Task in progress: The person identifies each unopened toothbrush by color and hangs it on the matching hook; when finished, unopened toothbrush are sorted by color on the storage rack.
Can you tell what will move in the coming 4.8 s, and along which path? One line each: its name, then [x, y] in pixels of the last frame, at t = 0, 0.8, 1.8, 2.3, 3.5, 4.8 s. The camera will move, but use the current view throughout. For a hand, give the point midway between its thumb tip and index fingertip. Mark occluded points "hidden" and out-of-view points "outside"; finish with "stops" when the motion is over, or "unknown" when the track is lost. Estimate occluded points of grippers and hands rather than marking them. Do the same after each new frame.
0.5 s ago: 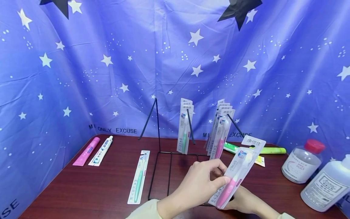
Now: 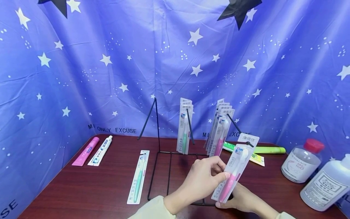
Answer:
packaged pink toothbrush: [236, 169] [227, 148] [222, 139] stops
left hand: [231, 174] [225, 153] [218, 148] [201, 155] [139, 172] [139, 172]

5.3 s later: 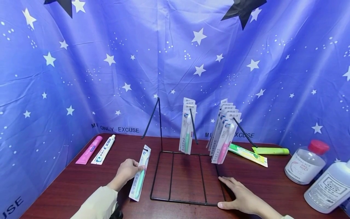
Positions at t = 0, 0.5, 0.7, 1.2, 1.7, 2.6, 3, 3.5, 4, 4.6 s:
packaged green toothbrush: [141, 173] [148, 168] [157, 169] [180, 177] [187, 172] [190, 162] [188, 149] [188, 141] [189, 137] [188, 135]
left hand: [143, 170] [150, 167] [158, 168] [179, 183] [184, 181] [190, 166] [188, 151] [188, 143] [189, 139] [188, 138]

